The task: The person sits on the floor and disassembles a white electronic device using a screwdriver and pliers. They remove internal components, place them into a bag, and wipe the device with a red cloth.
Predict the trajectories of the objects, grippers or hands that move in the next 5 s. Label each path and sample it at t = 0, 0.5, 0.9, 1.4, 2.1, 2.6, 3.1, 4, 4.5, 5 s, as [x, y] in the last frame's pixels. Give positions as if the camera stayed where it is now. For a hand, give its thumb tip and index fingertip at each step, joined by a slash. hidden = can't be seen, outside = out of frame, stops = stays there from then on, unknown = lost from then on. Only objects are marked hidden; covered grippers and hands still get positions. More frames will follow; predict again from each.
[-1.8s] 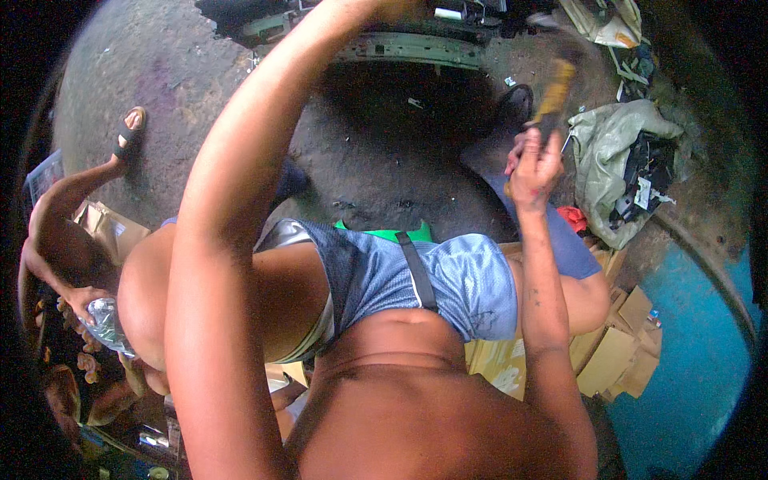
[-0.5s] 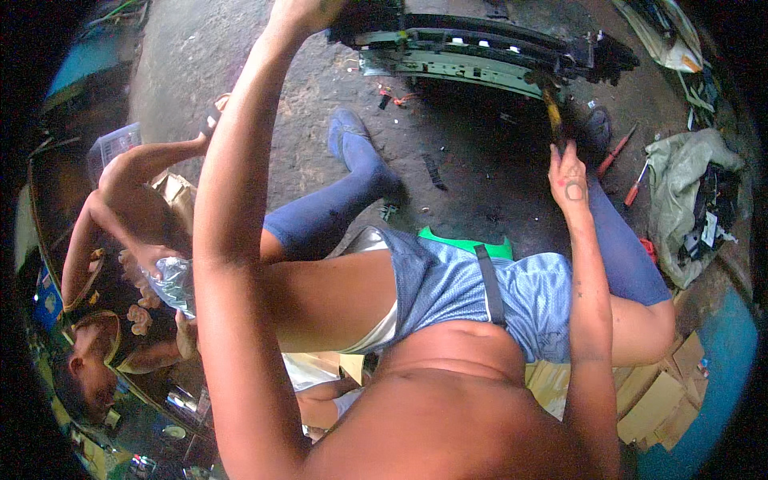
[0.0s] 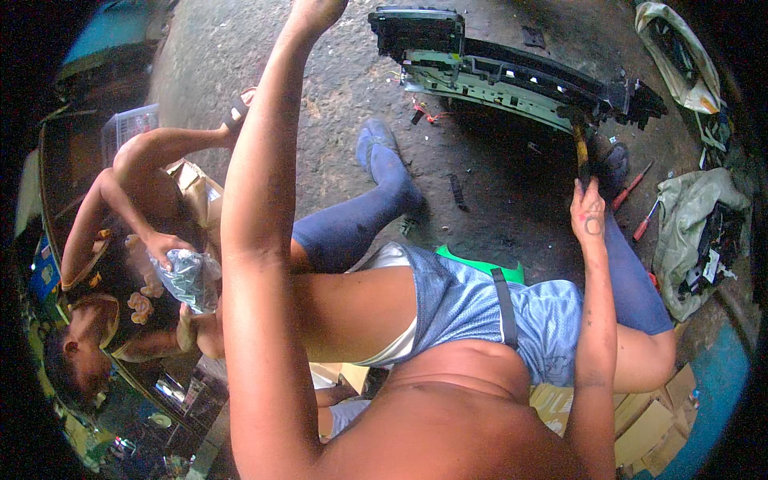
yellow-handled claw hammer: [582, 154] [580, 146] [555, 161] [546, 150] [548, 159] [630, 182] [526, 160] [598, 188] [568, 184] [604, 273]
black plastic and metal printer chassis: [504, 78] [549, 84] [521, 92] [512, 103] [514, 113] [510, 103] [511, 101] [497, 107] [492, 117] [473, 106]
left hand: outside [549, 79]/[530, 58] [566, 44]/[543, 43] [559, 55]/[547, 43] [556, 54]/[567, 40] [552, 48]/[561, 37] [565, 55]/[550, 43] outside/[499, 10] [539, 3]/[516, 22] [529, 4]/[506, 16]
right hand: [576, 179]/[587, 177] [576, 176]/[587, 175] [560, 194]/[566, 189] [551, 179]/[561, 172] [553, 179]/[562, 182] [597, 204]/[581, 189] [543, 194]/[552, 187] [573, 228]/[558, 218] [563, 206]/[555, 221] [549, 264]/[544, 236]

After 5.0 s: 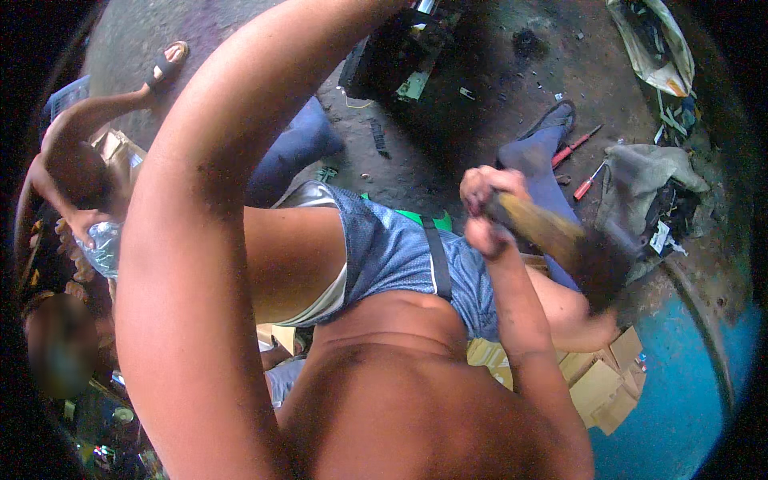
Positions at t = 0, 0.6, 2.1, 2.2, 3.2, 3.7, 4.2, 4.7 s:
yellow-handled claw hammer: [546, 228] [476, 145] [458, 131] stops
black plastic and metal printer chassis: [406, 48] [359, 23] outside outside outside outside outside outside
red cloth: [595, 242] [595, 242] [595, 242] [595, 242] [590, 162] [372, 23] [358, 48] [381, 36]
right hand: [480, 213]/[475, 183] [470, 155]/[461, 175] [616, 224]/[622, 215] [662, 268]/[665, 265] [610, 169]/[611, 158] [385, 5]/outside [368, 49]/[371, 23] [391, 32]/[390, 11]

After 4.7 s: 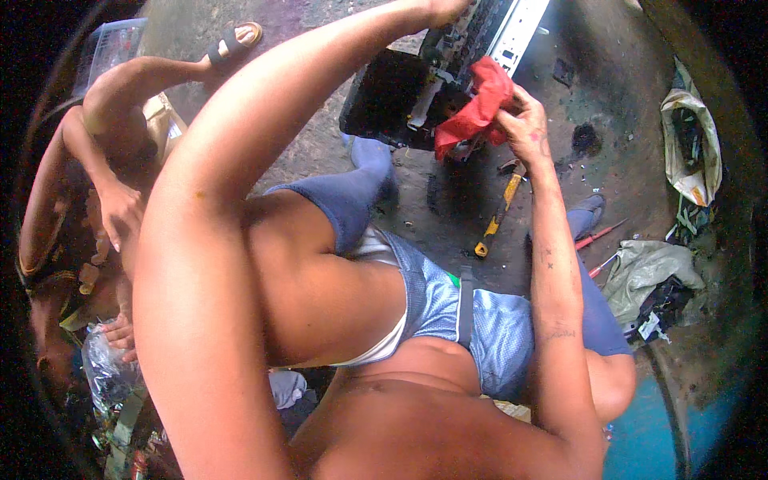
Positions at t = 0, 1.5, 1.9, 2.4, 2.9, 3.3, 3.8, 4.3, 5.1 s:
black plastic and metal printer chassis: [462, 50] [464, 71] [449, 42] [439, 23] [457, 47] [475, 71] [477, 78] [469, 94] [488, 83]
red cloth: [476, 108] [531, 141] [603, 154] [702, 165] [652, 221] [585, 306] [585, 306] [585, 306] hidden
small dark and orange component: hidden [541, 120] [608, 145] hidden hidden hidden hidden hidden hidden
left hand: outside/[457, 10] outside/[488, 5] outside outside outside outside/[483, 4] outside/[496, 6] [523, 1]/[492, 14] [541, 14]/[522, 16]
right hand: [485, 105]/[487, 82] [547, 125]/[540, 107] [624, 146]/[617, 133] [683, 164]/[681, 160] [640, 236]/[637, 229] [611, 282]/[608, 284] [503, 227]/[512, 223] [489, 222]/[507, 219] [509, 242]/[525, 230]

